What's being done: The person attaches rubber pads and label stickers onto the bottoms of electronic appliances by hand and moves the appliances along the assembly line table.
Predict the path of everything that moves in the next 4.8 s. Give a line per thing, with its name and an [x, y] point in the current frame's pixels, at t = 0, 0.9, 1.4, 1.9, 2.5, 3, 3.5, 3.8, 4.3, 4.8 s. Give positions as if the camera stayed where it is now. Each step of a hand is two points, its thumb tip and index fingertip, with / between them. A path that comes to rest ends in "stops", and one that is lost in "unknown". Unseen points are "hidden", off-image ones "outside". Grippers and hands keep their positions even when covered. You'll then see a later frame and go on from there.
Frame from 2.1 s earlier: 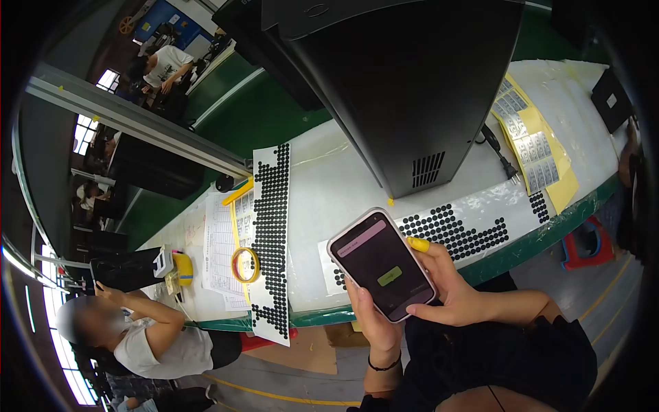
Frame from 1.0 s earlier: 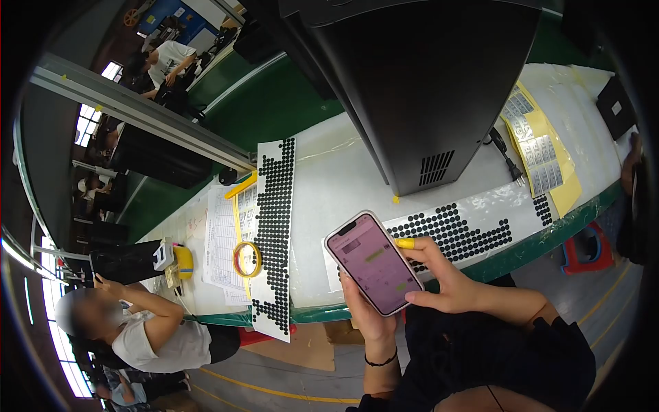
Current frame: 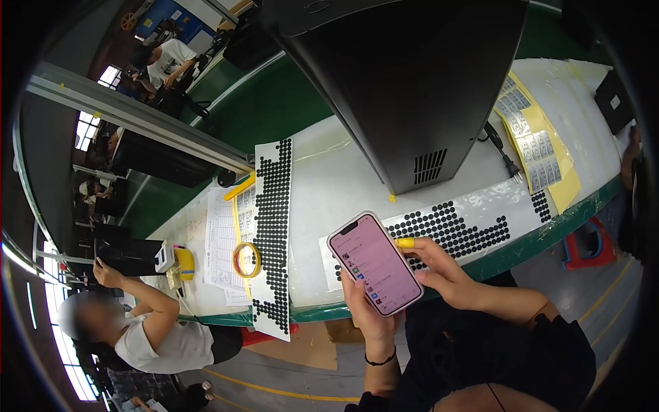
smartphone in pale case: [375, 265] [306, 260] [312, 267] stops
left hand: [358, 280]/[354, 250] [278, 256]/[276, 261] [444, 225]/[444, 216] [444, 217]/[443, 210] [448, 210]/[441, 200] [373, 193]/[363, 192] outside outside outside outside
right hand: [414, 277]/[398, 244] [469, 220]/[464, 214] [461, 220]/[460, 215] [464, 216]/[461, 207] outside outside outside outside outside outside

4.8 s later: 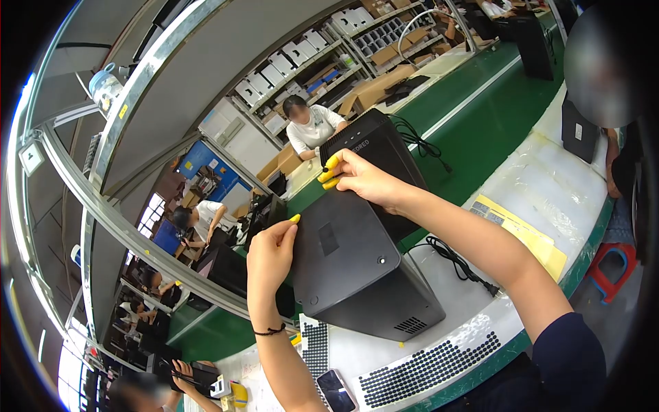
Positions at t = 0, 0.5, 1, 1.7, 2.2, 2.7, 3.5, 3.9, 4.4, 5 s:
round black rubber pad: [325, 169] [379, 262] [380, 267] hidden hidden [441, 369] stops
left hand: [294, 229]/[293, 226] [287, 295]/[247, 272] [303, 310]/[274, 291] [307, 303]/[291, 286] [308, 298]/[299, 287] [322, 314]/[305, 309] [498, 301]/[502, 281] [501, 278]/[491, 267] [499, 277]/[491, 265] [279, 314]/[241, 293]
right hand: [338, 187]/[327, 169] [386, 263]/[386, 250] [393, 276]/[394, 258] [388, 273]/[383, 266] [395, 274]/[385, 266] [424, 230]/[411, 209] [501, 250]/[496, 246] [501, 252]/[500, 249] [524, 226]/[523, 219] [404, 196]/[391, 160]

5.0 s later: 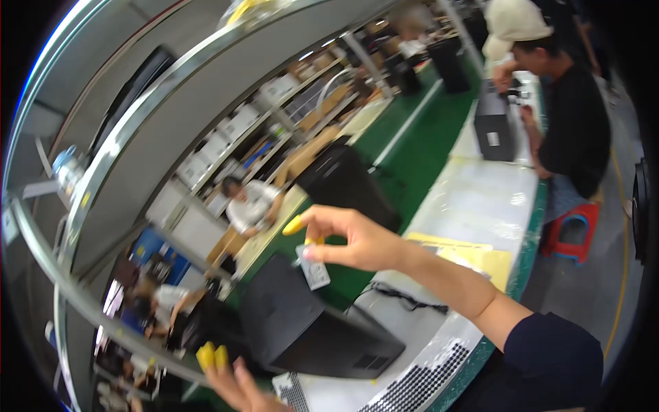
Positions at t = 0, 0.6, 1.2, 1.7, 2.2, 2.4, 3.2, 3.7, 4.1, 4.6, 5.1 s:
black box-shaped appliance: [309, 324] [296, 346] [304, 373] [300, 373] [299, 374] [297, 371] [283, 290] [278, 258] [286, 250] stops
black box-shaped appliance: [449, 65] [449, 65] [449, 65] [449, 65] [449, 65] [449, 65] [449, 65] [449, 65] [449, 65] [380, 172] [397, 195]
silver label sticker: [313, 266] [276, 291] [322, 346] [322, 347] [327, 347] [254, 220] stops
left hand: [238, 367]/[206, 356] [274, 374]/[238, 350] outside/[268, 405] outside/[271, 405] outside/[278, 406] outside/[279, 406] [359, 310]/[353, 293] [344, 287]/[346, 274] [369, 299]/[368, 284] [361, 301]/[355, 288] [362, 226]/[381, 220]
right hand: [308, 257]/[294, 233] [254, 296]/[244, 277] [279, 357]/[258, 331] [281, 358]/[264, 336] [283, 357]/[268, 343] [273, 283]/[258, 258] [291, 282]/[283, 267] [286, 237]/[277, 231] [270, 217]/[272, 206] [361, 126]/[376, 117] [397, 162]/[395, 146]

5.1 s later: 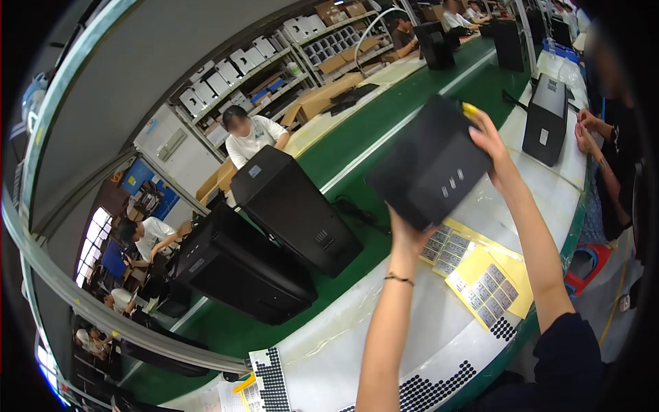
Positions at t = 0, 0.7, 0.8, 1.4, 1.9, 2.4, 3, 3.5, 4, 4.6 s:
black box-shaped appliance: [430, 165] [437, 227] [434, 228] [417, 257] [409, 256] [386, 275] [362, 299] [375, 298] [424, 286] [444, 289]
left hand: [397, 196]/[418, 193] [407, 266]/[420, 253] [407, 267]/[419, 253] [403, 296]/[399, 270] [390, 349]/[356, 317] [392, 377]/[349, 347] [414, 390]/[331, 387] [419, 391]/[345, 396] outside unknown
right hand: [474, 130]/[468, 109] [541, 293]/[526, 215] [539, 295]/[527, 216] [546, 291]/[523, 260] [524, 286]/[499, 252] [475, 290]/[462, 256] [437, 279]/[423, 258] [441, 289]/[433, 270] [496, 315]/[493, 288] [517, 351]/[522, 326]

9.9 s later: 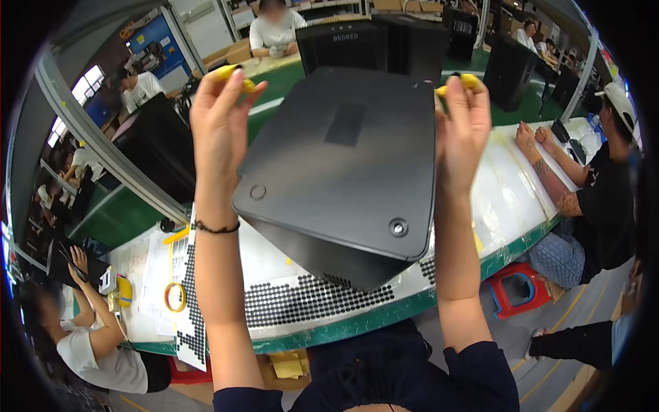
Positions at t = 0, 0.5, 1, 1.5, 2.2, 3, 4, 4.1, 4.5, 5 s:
round black rubber pad: [239, 68] [233, 69] [245, 71] [251, 69] [271, 76] stops
round black rubber pad: [455, 75] [349, 43] [340, 58] [350, 63] stops
round black rubber pad: hidden hidden hidden hidden [345, 41] hidden [408, 179] [409, 180] hidden hidden
left hand: [235, 76]/[237, 72] [237, 75]/[229, 71] [248, 78]/[237, 76] [250, 75]/[240, 73] [269, 76]/[259, 72] [231, 114]/[218, 82] [259, 207]/[235, 174] [259, 209]/[232, 173] [262, 208]/[248, 165] [264, 208]/[253, 188]
right hand: [460, 83]/[458, 78] [352, 45]/[354, 46] [345, 62]/[354, 53] [363, 49]/[368, 44] [347, 58]/[345, 41] [378, 81]/[387, 72] [402, 228]/[420, 174] [398, 238]/[418, 178] [415, 225]/[406, 183] [420, 227]/[410, 182]

